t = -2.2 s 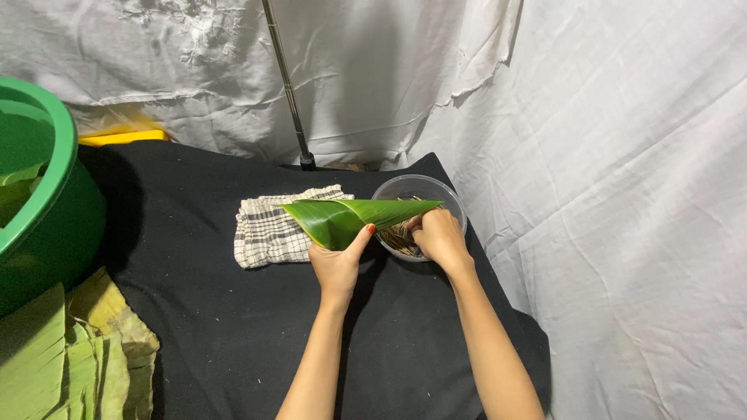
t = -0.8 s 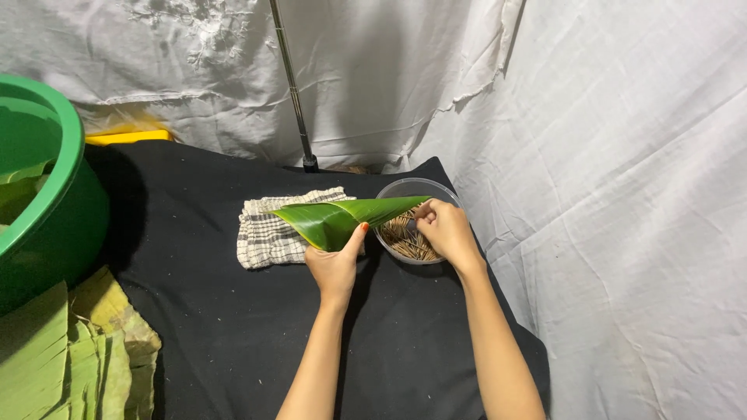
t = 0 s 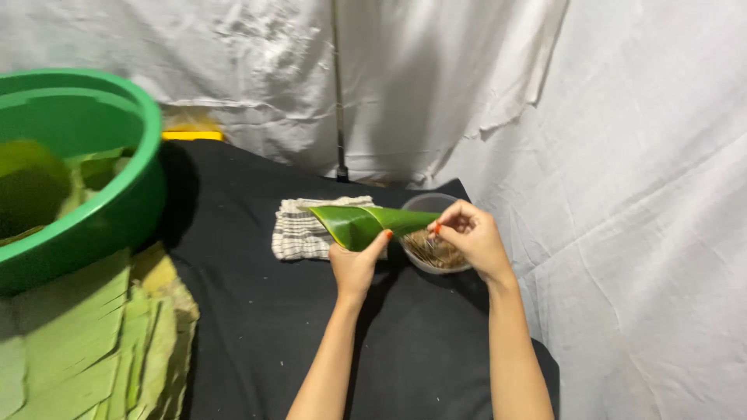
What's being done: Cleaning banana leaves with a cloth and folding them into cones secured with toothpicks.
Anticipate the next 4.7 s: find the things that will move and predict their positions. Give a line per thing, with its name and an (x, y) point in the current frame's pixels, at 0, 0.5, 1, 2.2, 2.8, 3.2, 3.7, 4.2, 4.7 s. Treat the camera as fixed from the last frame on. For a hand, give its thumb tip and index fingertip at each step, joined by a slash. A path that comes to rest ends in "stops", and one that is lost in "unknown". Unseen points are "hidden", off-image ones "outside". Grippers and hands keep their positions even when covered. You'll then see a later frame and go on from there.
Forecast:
glossy green banana leaf cone: (368, 223) (282, 287) (289, 288) (284, 285) (284, 283) (284, 284) stops
wooden toothpick: (432, 232) (320, 307) (321, 301) (307, 304) (305, 308) (312, 305) (315, 299) (319, 295) (315, 301)
left hand: (392, 235)/(375, 228) (304, 316)/(289, 291) (306, 311)/(293, 287) (307, 309)/(292, 286) (310, 309)/(297, 287) (309, 312)/(296, 291) (314, 320)/(300, 296) stops
right hand: (433, 231)/(433, 222) (326, 308)/(330, 299) (330, 302)/(331, 299) (315, 305)/(312, 302) (314, 308)/(313, 311) (322, 303)/(317, 301) (321, 299)/(317, 298) (322, 292)/(320, 294) (319, 300)/(318, 301)

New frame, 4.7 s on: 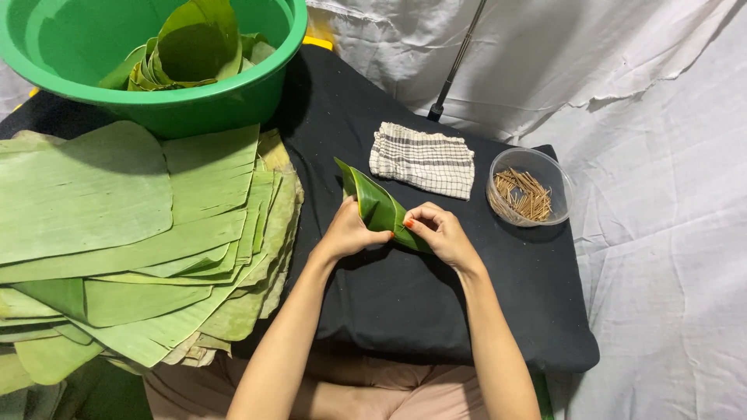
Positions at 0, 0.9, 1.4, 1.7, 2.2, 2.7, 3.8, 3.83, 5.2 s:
glossy green banana leaf cone: (378, 208) (381, 207) (380, 205) (380, 205) (382, 200) (381, 186) (370, 183) (370, 183) (393, 192)
left hand: (392, 239)/(386, 220) (389, 241)/(384, 225) (390, 237)/(384, 218) (392, 236)/(386, 216) (366, 186)/(365, 198) (351, 179)/(337, 168) (346, 181)/(333, 172) (344, 181)/(332, 172) (376, 192)/(374, 169)
right hand: (406, 224)/(404, 226) (406, 222)/(404, 223) (407, 223)/(407, 223) (406, 225)/(407, 224) (426, 218)/(426, 203) (433, 211)/(438, 196) (427, 225)/(442, 222) (427, 226)/(442, 223) (399, 240)/(420, 194)

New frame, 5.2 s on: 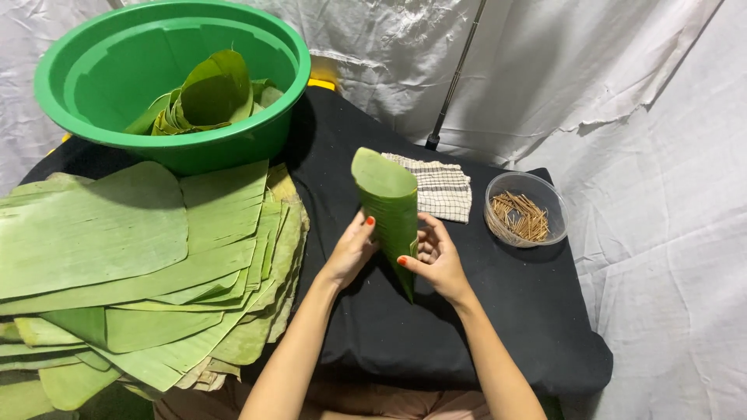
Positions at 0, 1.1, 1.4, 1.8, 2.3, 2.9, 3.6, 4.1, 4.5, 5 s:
glossy green banana leaf cone: (392, 213) (401, 213) (403, 212) (387, 205) (388, 205) (375, 209) (377, 220) (398, 215) (403, 209) (396, 205)
left hand: (376, 214)/(374, 193) (385, 232)/(389, 212) (391, 230)/(384, 205) (389, 233)/(379, 206) (376, 220)/(368, 201) (396, 237)/(350, 183) (351, 210)/(340, 201) (366, 216)/(357, 208) (364, 220)/(364, 212) (368, 218)/(365, 211)
right hand: (399, 259)/(417, 214) (404, 244)/(422, 206) (403, 245)/(425, 203) (390, 255)/(412, 211) (399, 248)/(415, 210) (396, 253)/(405, 218) (417, 247)/(420, 224) (467, 223)/(474, 217) (469, 219)/(476, 213) (454, 225)/(460, 223)

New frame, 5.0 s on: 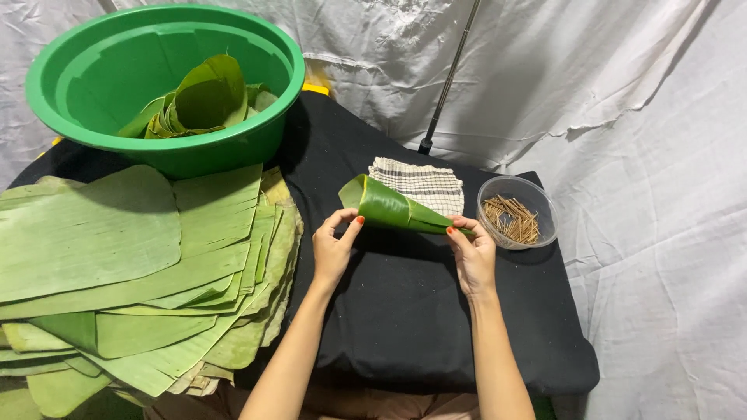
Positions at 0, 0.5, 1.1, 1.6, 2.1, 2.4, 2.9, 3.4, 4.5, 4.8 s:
glossy green banana leaf cone: (391, 208) (389, 216) (370, 202) (294, 126) (249, 42) (256, 88) (252, 97) (236, 89) (218, 97) (127, 42)
stack of nested yellow-green leaf cones: (201, 103) (201, 103) (201, 103) (201, 103) hidden hidden hidden hidden (221, 127) (153, 102)
left hand: (363, 220)/(361, 214) (360, 215)/(362, 209) (369, 223)/(330, 196) (308, 180)/(267, 137) (213, 106)/(173, 41) (229, 141)/(196, 65) (223, 132)/(195, 73) (226, 127)/(201, 74) (174, 104)/(185, 95) (90, 77)/(99, 76)
right hand: (447, 227)/(454, 224) (440, 237)/(430, 223) (399, 254)/(399, 216) (315, 204)/(315, 151) (221, 108)/(262, 50) (222, 119)/(234, 80) (258, 117)/(262, 97) (244, 95)/(250, 74) (222, 82)/(231, 69) (263, 89)/(257, 75)

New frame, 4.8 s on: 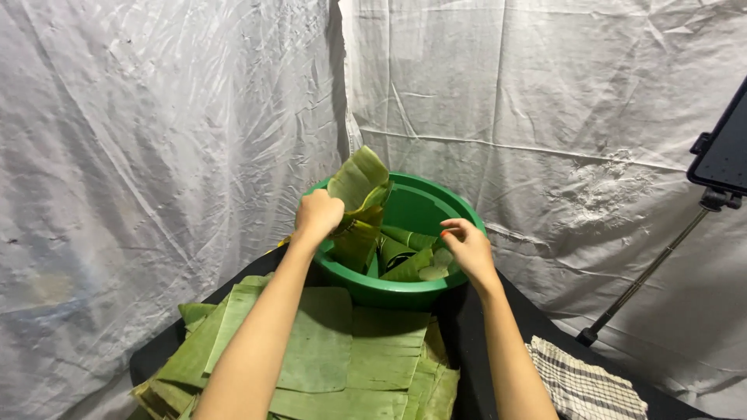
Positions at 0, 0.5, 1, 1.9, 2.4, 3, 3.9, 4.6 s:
glossy green banana leaf cone: (357, 184) (326, 173) (320, 191) (320, 191) hidden hidden hidden hidden
stack of nested yellow-green leaf cones: (356, 228) (334, 218) (331, 224) stops
green banana leaf cone: (420, 266) (408, 270) (391, 169) (266, 129) (315, 164) (308, 187) stops
pile of flat banana leaves: (321, 394) (321, 394) (321, 394) (321, 394) (321, 394) (321, 394) (295, 410) (296, 415)
left hand: (330, 206)/(330, 203) (325, 181)/(319, 165) (394, 236)/(368, 163) (303, 150)/(252, 146) (333, 189)/(295, 178) (224, 308)/(231, 298) (206, 341)/(208, 339) (244, 342)/(223, 351)
right hand: (443, 237)/(441, 224) (412, 267)/(427, 233) (415, 182)/(416, 112) (398, 222)/(396, 195) (397, 226)/(394, 200) (420, 304)/(407, 293) (415, 364)/(449, 336) (407, 361)/(415, 348)

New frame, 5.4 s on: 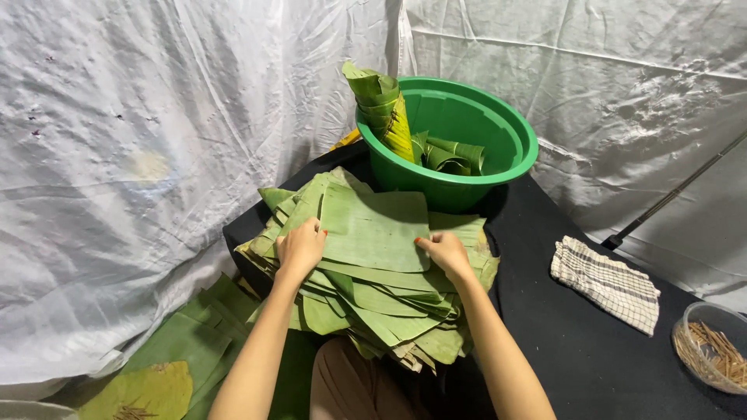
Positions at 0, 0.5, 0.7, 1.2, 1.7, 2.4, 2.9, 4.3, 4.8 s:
pale rectangular banana leaf piece: (373, 229) (450, 237) (526, 268) (602, 365) (580, 367) (570, 354) (577, 363) (569, 360) (563, 355)
white checkered cloth: (606, 283) (606, 283) (606, 283) (606, 283) (606, 283) (594, 280) (663, 308) (620, 389) (578, 366)
left hand: (323, 233)/(320, 238) (393, 231)/(391, 230) (463, 257)/(460, 256) (534, 340)/(530, 339) (534, 322)/(533, 295) (543, 358)/(525, 296) (540, 351)/(527, 299) (517, 319)/(525, 298) (514, 316)/(522, 296)
right hand: (419, 244)/(425, 254) (501, 257)/(497, 269) (577, 300)/(570, 310) (658, 410)/outside (619, 353)/(633, 347) (597, 288)/(596, 278) (646, 340)/(659, 339) (593, 351)/(622, 342) (552, 334)/(576, 317)

